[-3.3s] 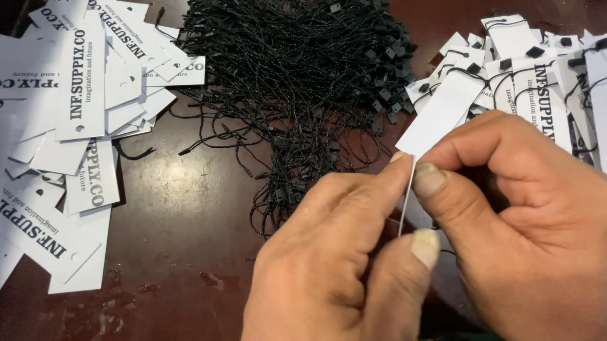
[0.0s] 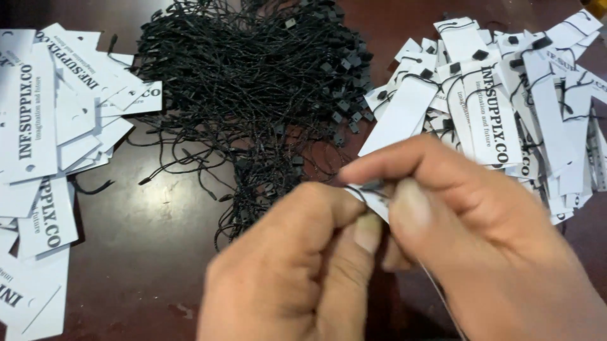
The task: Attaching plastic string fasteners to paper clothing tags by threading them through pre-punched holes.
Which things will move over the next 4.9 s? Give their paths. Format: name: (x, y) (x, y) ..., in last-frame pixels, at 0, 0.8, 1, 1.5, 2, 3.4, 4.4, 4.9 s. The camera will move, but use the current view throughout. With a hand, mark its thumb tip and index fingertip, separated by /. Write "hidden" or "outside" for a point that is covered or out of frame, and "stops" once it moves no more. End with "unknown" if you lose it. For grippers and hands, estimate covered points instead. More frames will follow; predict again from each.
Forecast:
white printed paper tag: (403, 232) (419, 247) (418, 239) (385, 203) (371, 209) (403, 245) (386, 223) (516, 114)
black string fastener: (360, 192) (377, 219) (384, 207) (359, 189) (376, 216) (361, 198) (364, 186) (511, 68)
left hand: (339, 314)/(358, 313) (352, 242)/(369, 236) (369, 223)/(385, 219) (394, 194)/(405, 197) (394, 204)/(398, 215) (377, 240)/(389, 219) (350, 204)/(348, 207) (217, 171)/(223, 167)
right hand: (382, 172)/(375, 170) (399, 170)/(366, 177) (407, 167)/(372, 164) (403, 198)/(367, 171) (397, 235)/(352, 194) (407, 211)/(393, 185) (404, 200)/(388, 195) (521, 77)/(510, 61)

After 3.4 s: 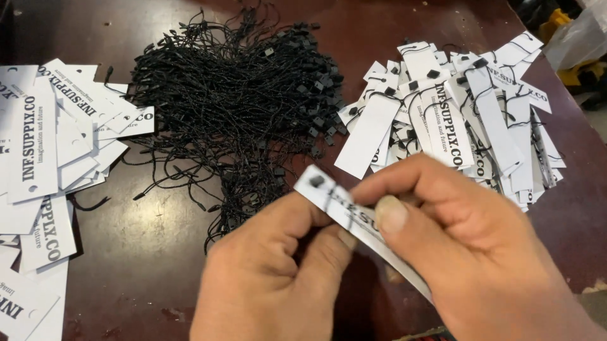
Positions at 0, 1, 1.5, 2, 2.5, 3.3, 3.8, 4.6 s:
white printed paper tag: (365, 232) (354, 218) (461, 121) (455, 124) stops
black string fastener: (332, 197) (335, 188) (454, 83) (446, 111) stops
black string fastener: hidden hidden hidden hidden (273, 223) (307, 214) (293, 196) (282, 195)
small tangle of black strings: (249, 194) (249, 194) (249, 194) (249, 194) (249, 194) (249, 194) (261, 202) (272, 210)
left hand: (349, 234)/(358, 215) (326, 204)/(325, 208) (207, 180)/(212, 177) (149, 219)/(157, 209) (223, 233)/(199, 184) (217, 228)/(206, 199) (253, 224)/(239, 185) (249, 205)/(250, 223)
right hand: (376, 208)/(364, 187) (374, 199)/(363, 197) (466, 90)/(457, 77) (347, 193)/(327, 180) (292, 256)/(274, 220) (322, 203)/(321, 200) (299, 201)/(308, 206) (311, 197)/(314, 187)

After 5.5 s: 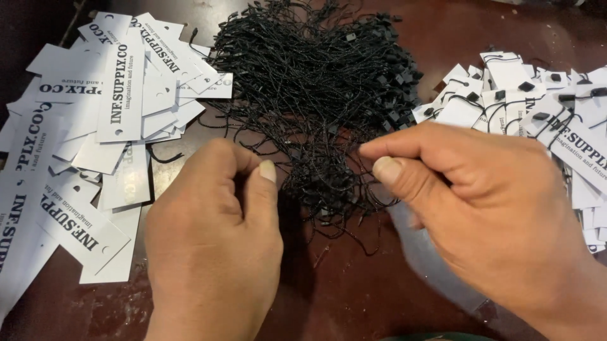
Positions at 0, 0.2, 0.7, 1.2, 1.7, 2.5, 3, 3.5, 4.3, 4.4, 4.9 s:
white printed paper tag: (120, 85) (120, 85) (120, 85) (120, 85) (120, 85) (120, 85) (120, 85) (112, 80) (108, 69) (109, 75) (244, 156)
black string fastener: (351, 156) (393, 139) (503, 98) (458, 126) (406, 159) (379, 185) (364, 200) (361, 178) (355, 183) (356, 182) (372, 174)
small tangle of black strings: (322, 185) (325, 185) (352, 179) (365, 171) (334, 173) (293, 177) stops
left hand: (263, 168)/(261, 185) (267, 175)/(249, 158) (343, 140)/(349, 147) (348, 130)/(346, 140) (357, 160)/(355, 169) (374, 170)/(376, 172) (333, 124)/(298, 112) (140, 107)/(66, 100) (83, 84)/(71, 104) (88, 101)/(73, 106) (208, 163)/(202, 129)
right hand: (383, 160)/(368, 155) (424, 137)/(406, 128) (525, 114)/(530, 86) (444, 216)/(420, 215) (420, 170)/(415, 157) (423, 215)/(400, 211) (377, 192)/(367, 196) (364, 177)/(366, 185) (363, 181)/(361, 191) (363, 181)/(361, 192) (377, 175)/(377, 182)

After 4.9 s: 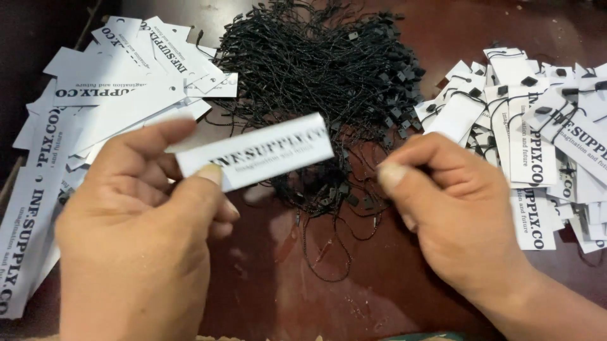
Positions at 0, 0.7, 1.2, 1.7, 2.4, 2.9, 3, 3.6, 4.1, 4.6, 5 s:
white printed paper tag: (254, 152) (354, 225) (357, 184) (355, 175) (394, 238) (375, 217) (381, 212) (476, 239) (472, 235) (412, 195) (460, 211)
black string fastener: (379, 170) (369, 174) (394, 164) (397, 179) (391, 177) (387, 175) (348, 152) (419, 177) (415, 168) (399, 167) (435, 168)
left hand: (219, 160)/(213, 128) (367, 179)/(345, 129) (377, 187)/(382, 156) (379, 190)/(387, 159) (405, 180)/(406, 159) (401, 142)/(396, 131) (409, 171)/(401, 158) (412, 216)/(393, 222) (393, 191)/(396, 203) (390, 185)/(387, 190) (420, 195)/(413, 203)
right hand: (385, 171)/(384, 178) (371, 174)/(374, 186) (401, 171)/(398, 182) (406, 179)/(405, 194) (405, 187)/(403, 207) (416, 174)/(409, 188) (428, 164)/(421, 182) (435, 154)/(421, 161) (436, 200)/(412, 161) (443, 192)/(399, 168) (457, 158)/(455, 136)

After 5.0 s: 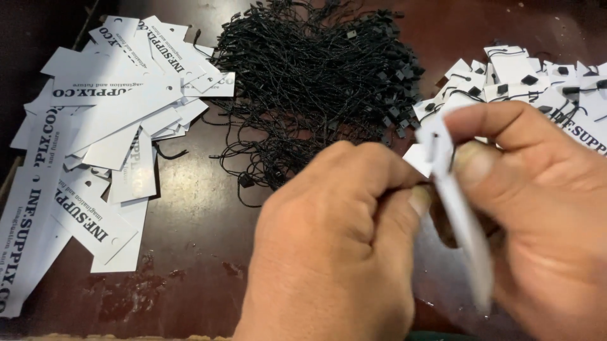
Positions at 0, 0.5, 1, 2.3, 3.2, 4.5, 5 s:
white printed paper tag: (457, 208) (462, 167) (414, 165) (512, 167) (486, 150) stops
black string fastener: (432, 166) (463, 138) (411, 163) (485, 143) hidden hidden hidden
black string fastener: hidden hidden hidden hidden (397, 184) (403, 184) (391, 213)
left hand: (416, 193)/(410, 200) (404, 188)/(399, 201) (402, 180)/(398, 189) (183, 161)/(173, 146) (259, 156)/(242, 124) (386, 183)/(395, 188) (382, 176)/(379, 163)
right hand: (455, 156)/(453, 133) (481, 144)/(464, 137) (442, 179)/(414, 166) (553, 99)/(544, 61) (423, 176)/(414, 178) (393, 195)/(377, 143) (382, 237)/(367, 169)

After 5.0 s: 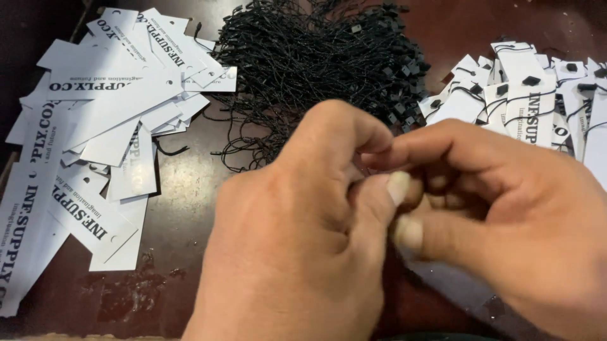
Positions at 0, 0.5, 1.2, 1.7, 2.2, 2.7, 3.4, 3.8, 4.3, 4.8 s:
white printed paper tag: (125, 105) (125, 105) (125, 105) (184, 89) (402, 153) (405, 177) (415, 261) (424, 265) (397, 273) (396, 207)
black string fastener: (398, 210) (393, 207) (387, 204) (378, 190) (429, 264) (418, 184) (420, 185) (438, 286) (444, 284) (387, 157)
left hand: (390, 172)/(387, 158) (403, 184)/(391, 149) (189, 116)/(156, 86) (194, 116)/(159, 80) (384, 200)/(399, 137) (396, 196)/(418, 149) (409, 196)/(422, 196) (417, 194)/(385, 214) (406, 184)/(381, 201) (203, 75)/(216, 88)
right hand: (388, 235)/(373, 165) (385, 226)/(374, 197) (397, 197)/(392, 196) (388, 198)/(381, 199) (403, 170)/(408, 171) (420, 159)/(428, 170) (419, 184)/(422, 189) (417, 209)/(399, 218) (411, 193)/(396, 202) (436, 154)/(425, 178)

